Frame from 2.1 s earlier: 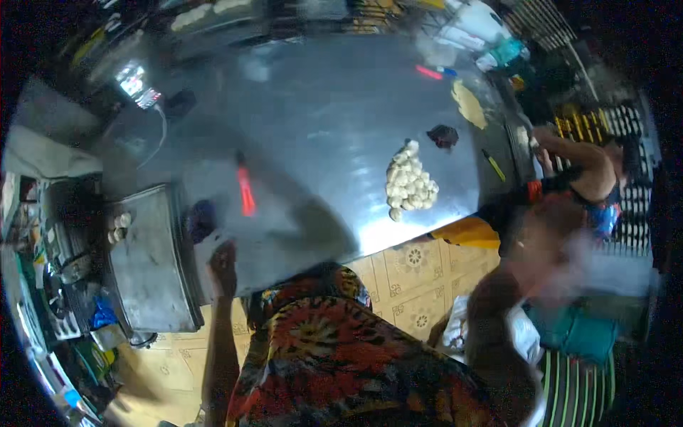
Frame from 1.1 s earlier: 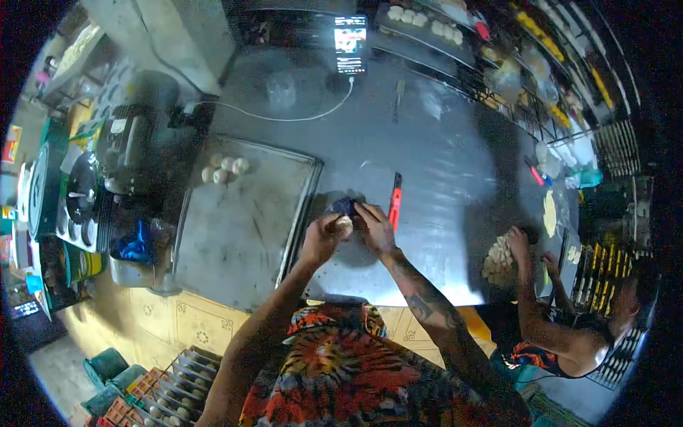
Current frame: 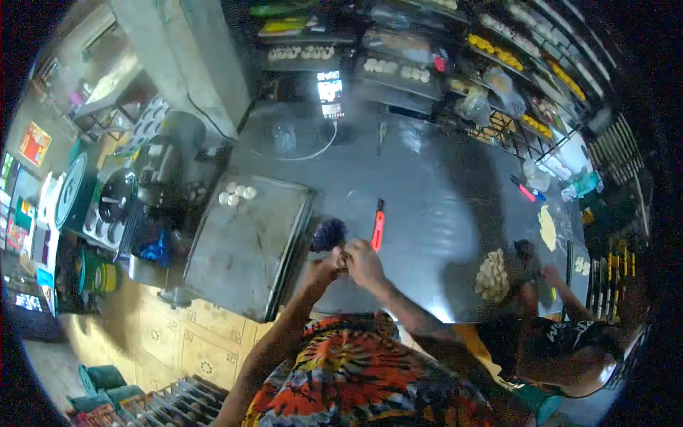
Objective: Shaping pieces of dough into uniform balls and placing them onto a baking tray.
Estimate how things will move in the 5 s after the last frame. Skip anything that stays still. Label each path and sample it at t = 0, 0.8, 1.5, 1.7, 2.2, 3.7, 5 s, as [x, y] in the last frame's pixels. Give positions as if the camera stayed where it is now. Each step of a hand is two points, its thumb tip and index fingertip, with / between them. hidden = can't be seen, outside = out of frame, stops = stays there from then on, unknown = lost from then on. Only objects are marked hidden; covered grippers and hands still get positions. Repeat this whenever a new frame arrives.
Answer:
white dough ball: [340, 256] [344, 272] [306, 249] [277, 236] [242, 207] stops
white dough ball: hidden hidden hidden hidden hidden [331, 238] [329, 259]
left hand: [335, 257]/[340, 263] [341, 276]/[344, 273] [295, 248]/[298, 248] [274, 240]/[276, 235] [248, 222]/[250, 206] [330, 250]/[330, 241] [333, 262]/[335, 262]
right hand: [349, 258]/[346, 253] [355, 279]/[351, 268] [321, 251]/[314, 245] [285, 238]/[280, 228] [385, 254]/[384, 242] [347, 234]/[342, 226] [339, 269]/[337, 258]

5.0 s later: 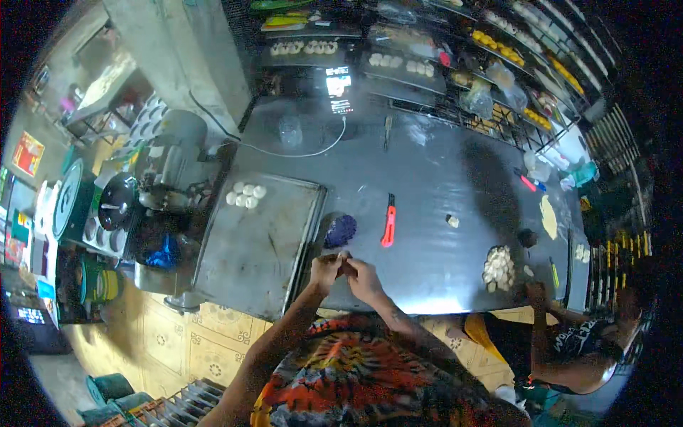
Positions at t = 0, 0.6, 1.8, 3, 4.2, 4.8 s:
white dough ball: [344, 256] [361, 262] [272, 210] [273, 196] stops
white dough ball: [452, 221] [452, 221] [452, 221] [331, 269] [335, 230] [350, 252]
left hand: [347, 259]/[348, 258] [362, 273]/[361, 269] [283, 222]/[281, 214] [333, 272]/[333, 266] [338, 229]/[338, 228] [346, 254]/[349, 253]
right hand: [354, 265]/[352, 255] [366, 268]/[366, 262] [313, 232]/[309, 223] [364, 244]/[364, 236] [352, 239]/[351, 236] [357, 252]/[359, 248]

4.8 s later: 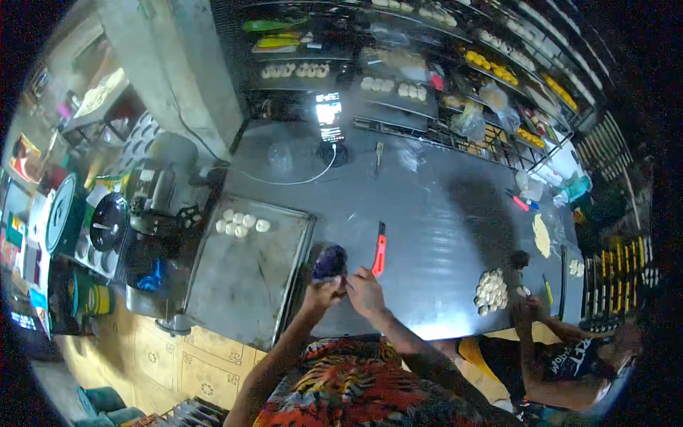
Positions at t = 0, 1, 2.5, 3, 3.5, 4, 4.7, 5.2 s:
white dough ball: [340, 281] [362, 302] [253, 237] stops
white dough ball: hidden hidden hidden [428, 290] [320, 270] [328, 263] [339, 293] [353, 298]
left hand: [336, 284]/[339, 282] [356, 309]/[358, 307] [243, 249]/[242, 238] [357, 305]/[360, 297] [321, 279]/[323, 274] [327, 264]/[328, 266] [337, 297]/[337, 294] [351, 298]/[351, 293]
right hand: [347, 282]/[349, 278] [361, 304]/[356, 299] [451, 296]/[453, 287] [428, 293]/[431, 288] [345, 272]/[344, 261] [340, 269]/[340, 265] [350, 299]/[350, 287] [361, 301]/[358, 292]

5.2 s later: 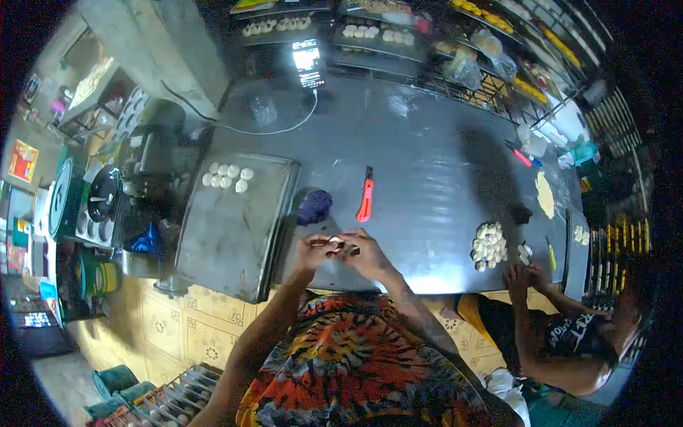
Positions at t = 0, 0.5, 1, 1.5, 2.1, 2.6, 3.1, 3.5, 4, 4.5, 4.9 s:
white dough ball: [336, 243] [334, 245] [283, 224] [257, 180] stops
white dough ball: hidden hidden hidden hidden [462, 249] [305, 221] [319, 205] [316, 213] [317, 233] [333, 238] [346, 251]
left hand: [336, 245]/[337, 240] [338, 261]/[337, 251] [284, 231]/[286, 229] [257, 197]/[261, 183] [316, 250]/[315, 238] [304, 226]/[306, 224] [322, 213]/[323, 208] [317, 218]/[319, 216] [317, 236]/[320, 236] [334, 245]/[336, 240] [340, 258]/[343, 256]
right hand: [346, 248]/[342, 238] [339, 258]/[335, 250] [291, 232]/[286, 216] [353, 257]/[351, 245] [466, 254]/[466, 248] [333, 202]/[334, 193] [336, 210]/[336, 206] [340, 217]/[337, 214] [334, 241]/[331, 233] [344, 243]/[341, 234] [351, 254]/[347, 249]

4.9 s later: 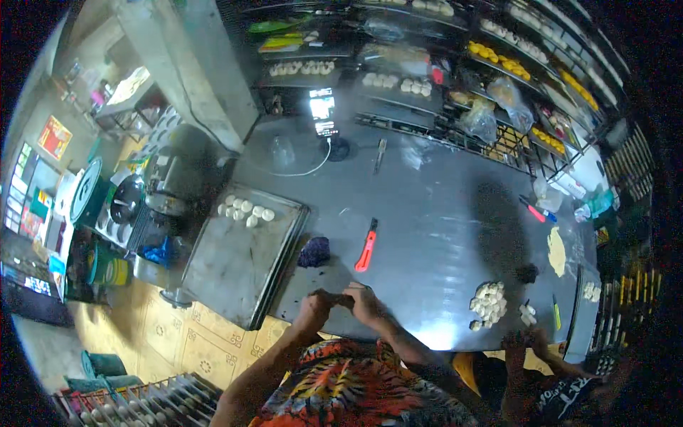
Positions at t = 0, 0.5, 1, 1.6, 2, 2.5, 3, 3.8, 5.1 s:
white dough ball: [338, 298] [294, 266] [263, 225] stops
white dough ball: hidden hidden hidden hidden [345, 298] [319, 253] [316, 250] [313, 272] [333, 282]
left hand: [333, 303]/[336, 301] [287, 268]/[291, 266] [267, 240]/[271, 227] [272, 271]/[273, 260] [344, 301]/[346, 297] [325, 263]/[325, 259] [320, 254]/[321, 254] [312, 276]/[320, 278] [326, 291]/[325, 275]
right hand: [344, 300]/[341, 295] [305, 270]/[302, 262] [333, 293]/[330, 280] [476, 310]/[480, 302] [356, 301]/[354, 293] [336, 253]/[332, 247] [333, 254]/[330, 250] [332, 289]/[332, 281] [342, 287]/[341, 284]

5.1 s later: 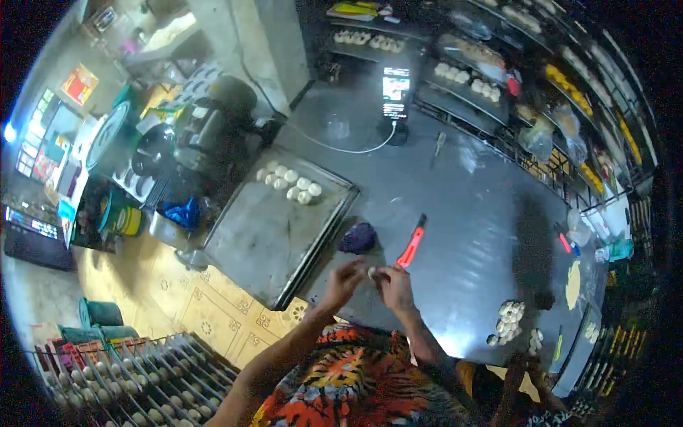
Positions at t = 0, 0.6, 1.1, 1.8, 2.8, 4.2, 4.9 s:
white dough ball: [374, 273] [322, 195] stops
white dough ball: hidden hidden hidden [338, 254] [346, 256] [371, 288] [309, 217]
left hand: [363, 281]/[364, 264] [321, 208]/[328, 198] [308, 208]/[309, 194] [338, 261]/[338, 257] [353, 259]/[355, 261] [360, 295]/[363, 287] [315, 219]/[317, 208]
right hand: [378, 278]/[378, 276] [365, 264]/[366, 253] [478, 319]/[484, 311] [371, 253]/[374, 242] [376, 249]/[372, 251] [373, 295]/[375, 291] [347, 244]/[349, 231]

